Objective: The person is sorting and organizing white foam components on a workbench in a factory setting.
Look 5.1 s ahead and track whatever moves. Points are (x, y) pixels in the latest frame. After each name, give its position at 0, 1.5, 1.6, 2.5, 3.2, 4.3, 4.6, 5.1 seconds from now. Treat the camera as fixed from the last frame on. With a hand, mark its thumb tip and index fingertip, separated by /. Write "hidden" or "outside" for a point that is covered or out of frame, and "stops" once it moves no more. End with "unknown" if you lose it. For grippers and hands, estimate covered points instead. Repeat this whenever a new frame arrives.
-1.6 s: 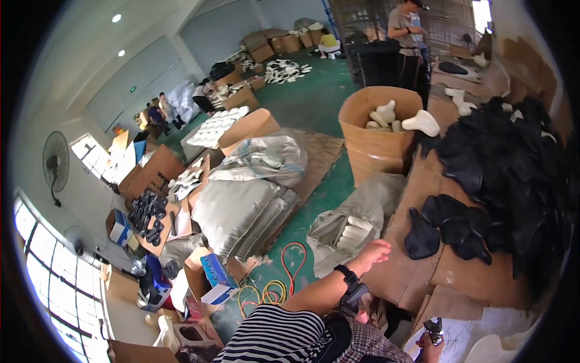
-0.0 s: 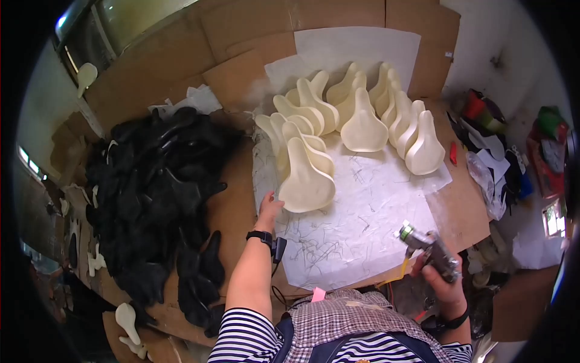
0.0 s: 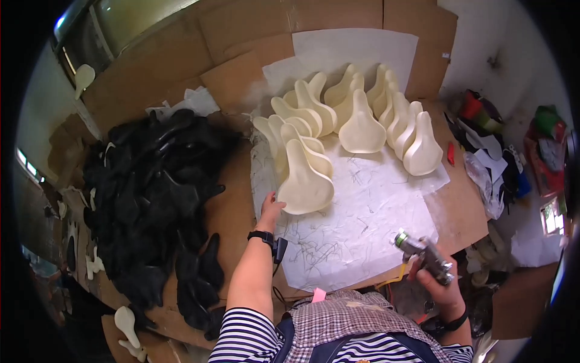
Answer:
metal spray gun: (426, 254) (472, 202) (473, 200) (480, 217) (461, 230) (356, 245) (401, 224) (423, 203)
small bunch of white foam saddles: (304, 179) (314, 171) (317, 172) (385, 148) (442, 155) hidden hidden hidden
left hand: (283, 201)/(274, 191) (298, 184)/(288, 162) (300, 184)/(291, 162) (370, 160)/(364, 146) (433, 162)/(424, 156) (224, 334)/(233, 331) (189, 287)/(190, 286) (267, 173)/(261, 170)
right hand: (418, 276)/(421, 244) (464, 217)/(463, 199) (466, 213)/(466, 194) (476, 224)/(476, 212) (457, 239)/(456, 228) (358, 259)/(350, 244) (396, 243)/(393, 213) (416, 222)/(416, 191)

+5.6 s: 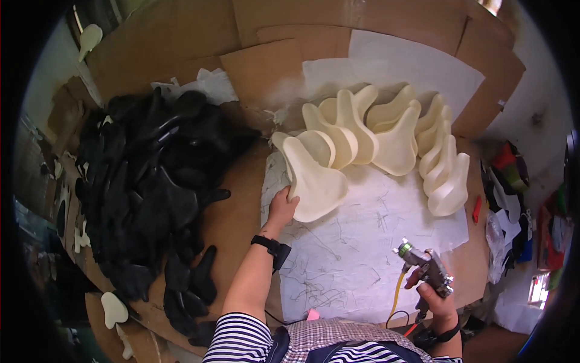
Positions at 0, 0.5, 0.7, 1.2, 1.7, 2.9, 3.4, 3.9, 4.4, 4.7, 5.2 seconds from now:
metal spray gun: (426, 268) (412, 252) (406, 268) (437, 296) (461, 329) (304, 305) hidden hidden hidden hidden hidden
small bunch of white foam saddles: (313, 183) (263, 173) (289, 159) (330, 245) (237, 254) hidden hidden hidden hidden hidden hidden
white foam saddle pad: hidden hidden hidden (362, 259) (350, 281) hidden hidden hidden hidden hidden hidden
white foam saddle pad: (113, 309) (113, 309) (113, 309) (113, 309) (113, 309) (113, 309) (113, 309) (113, 309) (113, 309) (113, 309) (115, 297)
left hand: (297, 200)/(293, 189) (265, 192)/(272, 186) (296, 177)/(303, 174) (311, 254)/(314, 252) (223, 261)/(226, 251) outside outside (222, 358)/(223, 357) (199, 335)/(192, 340) stops
right hand: (418, 288)/(422, 254) (405, 270)/(409, 240) (395, 288)/(402, 258) (426, 316)/(435, 285) (452, 348)/(461, 314) (309, 316)/(302, 305) (318, 253)/(310, 239) (199, 281)/(194, 274) (115, 319)/(114, 311) (131, 294)/(134, 294) (128, 282)/(131, 282)

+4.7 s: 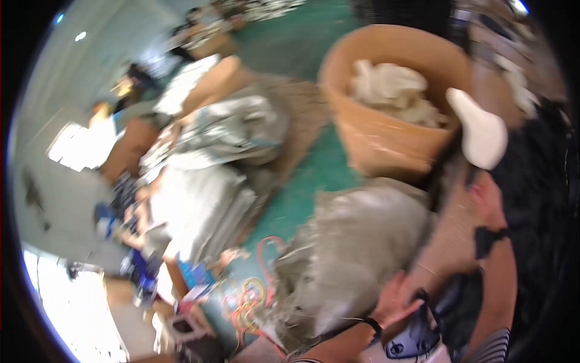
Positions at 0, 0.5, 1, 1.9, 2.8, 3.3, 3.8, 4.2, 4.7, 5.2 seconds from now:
white foam saddle pad: (480, 132) (471, 126) (371, 69) hidden hidden hidden hidden hidden hidden hidden
grey woven sack: (349, 259) (349, 259) (349, 259) (349, 259) (325, 274) (317, 275) (338, 281) (327, 278) (336, 277) (336, 278)
left hand: (419, 300)/(408, 275) (410, 294)/(402, 273) (407, 290)/(397, 271) (347, 291)/(336, 275) (273, 313)/(267, 302) (291, 315)/(284, 298) (268, 338)/(268, 333) (335, 322)/(339, 319) (286, 317)/(284, 312) (298, 325)/(298, 324)
right hand: (482, 175)/(478, 178) (480, 157)/(477, 160) (498, 240)/(497, 222) outside outside (282, 304)/(280, 297) (392, 345)/(402, 336) (323, 329)/(319, 316) (369, 244)/(376, 240) (358, 235)/(365, 224)

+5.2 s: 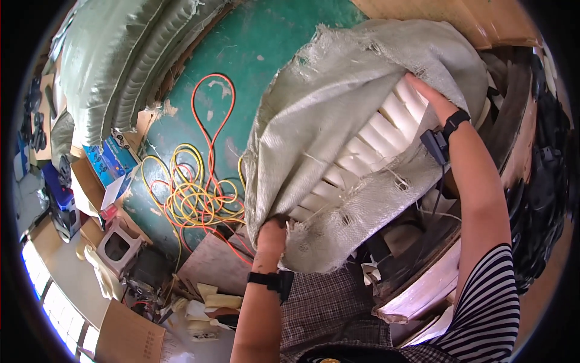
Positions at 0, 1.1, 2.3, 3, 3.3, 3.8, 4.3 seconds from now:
long stack of white foam saddles: (362, 150) (350, 169) hidden hidden hidden hidden outside
left hand: (290, 221)/(284, 218) (302, 207)/(295, 184) unknown
right hand: (400, 83)/(406, 74) (410, 143)/(399, 118) unknown

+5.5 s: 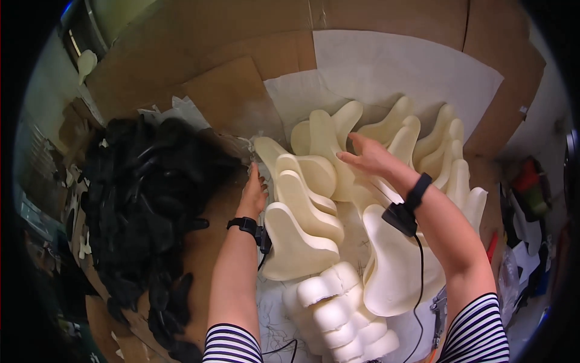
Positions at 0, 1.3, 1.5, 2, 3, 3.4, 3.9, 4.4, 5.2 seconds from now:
long stack of white foam saddles: (313, 259) (323, 286) (325, 294) (316, 296) (319, 288) (311, 290) (309, 317) (309, 317) hidden
few nested white foam saddles: (399, 259) (386, 236) (390, 234) (396, 245) (385, 225) (387, 245) (380, 300) (380, 300) hidden
left hand: (253, 163)/(260, 174) (344, 341)/(315, 311) (312, 313)/(299, 287) (296, 333)/(288, 316) (300, 333)/(291, 320) (297, 330)/(288, 318) (253, 362)/(252, 362) outside outside
right hand: (339, 160)/(349, 138) (405, 226)/(414, 197) (419, 233)/(423, 219) (426, 228)/(432, 207) (404, 209)/(414, 190) (402, 272)/(415, 234) (380, 322)/(378, 308) outside outside/(213, 362)

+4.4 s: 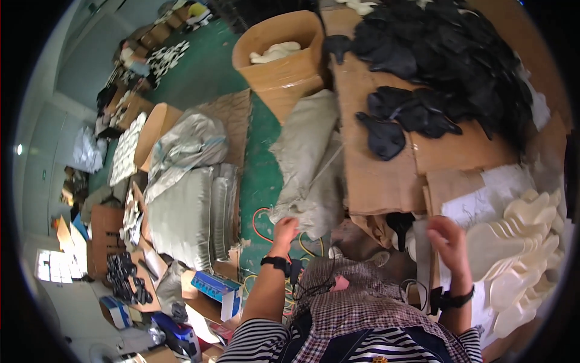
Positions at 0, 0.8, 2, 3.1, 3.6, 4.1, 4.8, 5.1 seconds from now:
grey woven sack: (308, 168) (292, 166) (315, 181) (319, 168) (315, 165) (319, 161) (313, 151) (313, 151)
short stack of white foam saddles: hidden hidden (319, 132) (319, 132) (319, 132) (319, 134) (305, 167) (265, 180)
left hand: (295, 219)/(296, 219) (281, 202)/(274, 198) (313, 223)/(318, 227) (344, 183)/(343, 187) (330, 168)/(328, 170) (324, 147)/(324, 150) (303, 184)/(300, 186) (257, 203)/(249, 201)
right hand: (430, 233)/(432, 220) (342, 163)/(344, 160) (318, 136)/(322, 136) unknown

